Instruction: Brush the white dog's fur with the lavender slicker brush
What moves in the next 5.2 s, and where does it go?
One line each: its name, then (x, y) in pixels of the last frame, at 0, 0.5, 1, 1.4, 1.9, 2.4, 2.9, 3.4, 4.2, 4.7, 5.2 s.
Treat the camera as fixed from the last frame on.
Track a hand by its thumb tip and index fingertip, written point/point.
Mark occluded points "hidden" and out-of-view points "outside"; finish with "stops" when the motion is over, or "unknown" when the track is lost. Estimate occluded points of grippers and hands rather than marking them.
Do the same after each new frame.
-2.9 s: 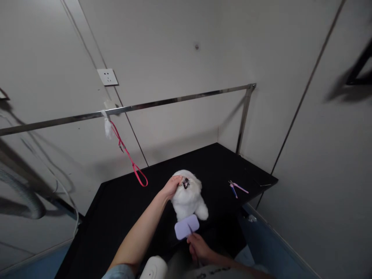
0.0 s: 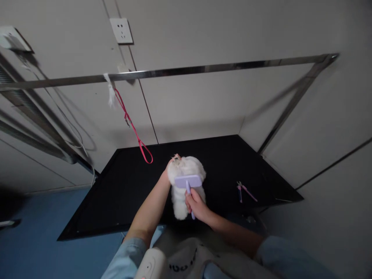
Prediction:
lavender slicker brush: (188, 185) (189, 198) (186, 215) (185, 209) (183, 209) (184, 191) (178, 206) (182, 189) (184, 181) (198, 191) (198, 205)
small fluffy white dog: (187, 177) (187, 182) (187, 183) (187, 183) (187, 185) (186, 179) (186, 184) (185, 177) (185, 175) (185, 179) (187, 180)
right hand: (185, 199)/(187, 203) (186, 202)/(187, 207) (184, 214)/(188, 220) (185, 209)/(186, 215) (184, 213)/(185, 219) (182, 204)/(183, 209) (178, 203)/(179, 210) (179, 203)/(178, 208) (191, 190)/(189, 191) (202, 197)/(199, 197) (200, 214)/(201, 208)

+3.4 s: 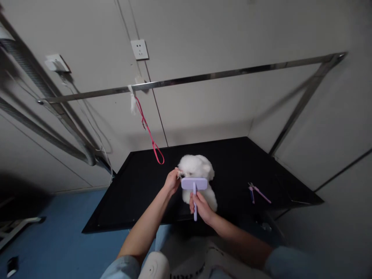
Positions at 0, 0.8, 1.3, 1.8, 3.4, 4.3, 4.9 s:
lavender slicker brush: (194, 187) (196, 180) (209, 190) (211, 203) (197, 198) (199, 197) (206, 203)
left hand: (180, 168)/(180, 176) (177, 168)/(181, 169) (179, 167)/(176, 169) (191, 183)/(189, 182) (189, 190)/(190, 193) (195, 191)/(195, 194) (181, 203)/(183, 207)
right hand: (192, 199)/(191, 205) (203, 188)/(201, 190) (213, 196)/(210, 197) (213, 211)/(213, 206) (207, 189)/(209, 192) (207, 189)/(210, 192) (211, 196)/(214, 203)

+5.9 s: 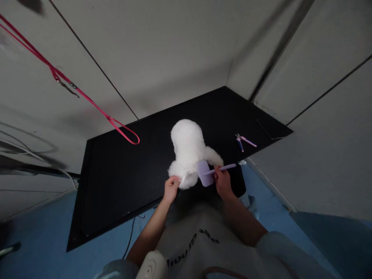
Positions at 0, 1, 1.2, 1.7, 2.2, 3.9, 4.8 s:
lavender slicker brush: (208, 173) (206, 186) (214, 193) (203, 185) (210, 168) (201, 154) (186, 201)
left hand: (179, 180)/(179, 180) (190, 170)/(193, 170) (192, 171)/(191, 172) (190, 170)/(191, 170) (188, 172)/(187, 169) (172, 175)/(174, 174) (172, 177)/(173, 179)
right hand: (208, 167)/(211, 171) (209, 176)/(211, 180) (216, 182)/(219, 186) (209, 176)/(211, 180) (211, 167)/(212, 167) (206, 156)/(210, 156) (185, 197)/(189, 198)

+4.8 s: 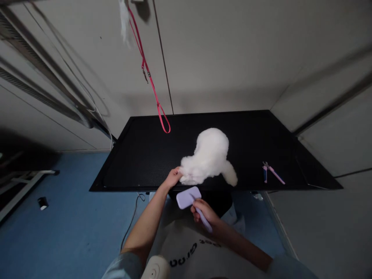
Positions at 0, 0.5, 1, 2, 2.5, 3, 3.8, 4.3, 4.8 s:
lavender slicker brush: (191, 199) (196, 182) (199, 204) (204, 189) (207, 189) (205, 191) (198, 196) (206, 191) (223, 167)
left hand: (185, 172)/(185, 174) (191, 169)/(188, 175) (193, 167)/(193, 171) unknown
right hand: (191, 195)/(194, 199) (195, 192)/(200, 197) (199, 205)/(206, 206) (203, 191)/(208, 194) (208, 191)/(212, 195) (208, 195)/(213, 199) (197, 195)/(202, 196) (209, 200)/(207, 198) (221, 170)/(224, 171)

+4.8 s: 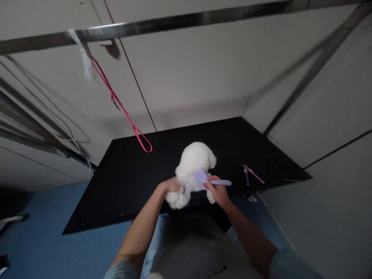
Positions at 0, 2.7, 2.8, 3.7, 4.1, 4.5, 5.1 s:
lavender slicker brush: (204, 180) (206, 183) (206, 187) (210, 192) (214, 191) (222, 187) (194, 208)
small fluffy white dog: (192, 170) (205, 164) (206, 167) (209, 171) (205, 174) stops
left hand: (183, 191)/(187, 183) (205, 166)/(208, 157) (206, 164)/(206, 158) (241, 166)/(238, 167) (242, 172)/(236, 173) (243, 166)/(237, 171) (236, 164)/(230, 169)
right hand: (202, 184)/(206, 183) (207, 192)/(206, 194) (205, 192)/(203, 194) (206, 192)/(201, 196) (209, 191)/(205, 197) (209, 194)/(207, 200) (195, 200)/(194, 207)

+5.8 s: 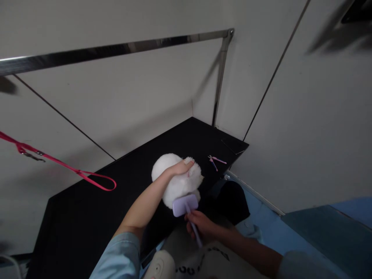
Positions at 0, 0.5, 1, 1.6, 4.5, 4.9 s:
lavender slicker brush: (187, 208) (188, 191) (184, 198) (180, 212) (194, 178) (188, 182)
left hand: (195, 159)/(193, 167) (191, 159)/(190, 166) (187, 159)/(188, 166) (184, 161)/(186, 168) unknown
right hand: (186, 203)/(187, 209) (181, 206)/(183, 210) (179, 204)/(182, 208) (178, 213)/(181, 215) (197, 181)/(197, 182) (194, 181)/(195, 181)

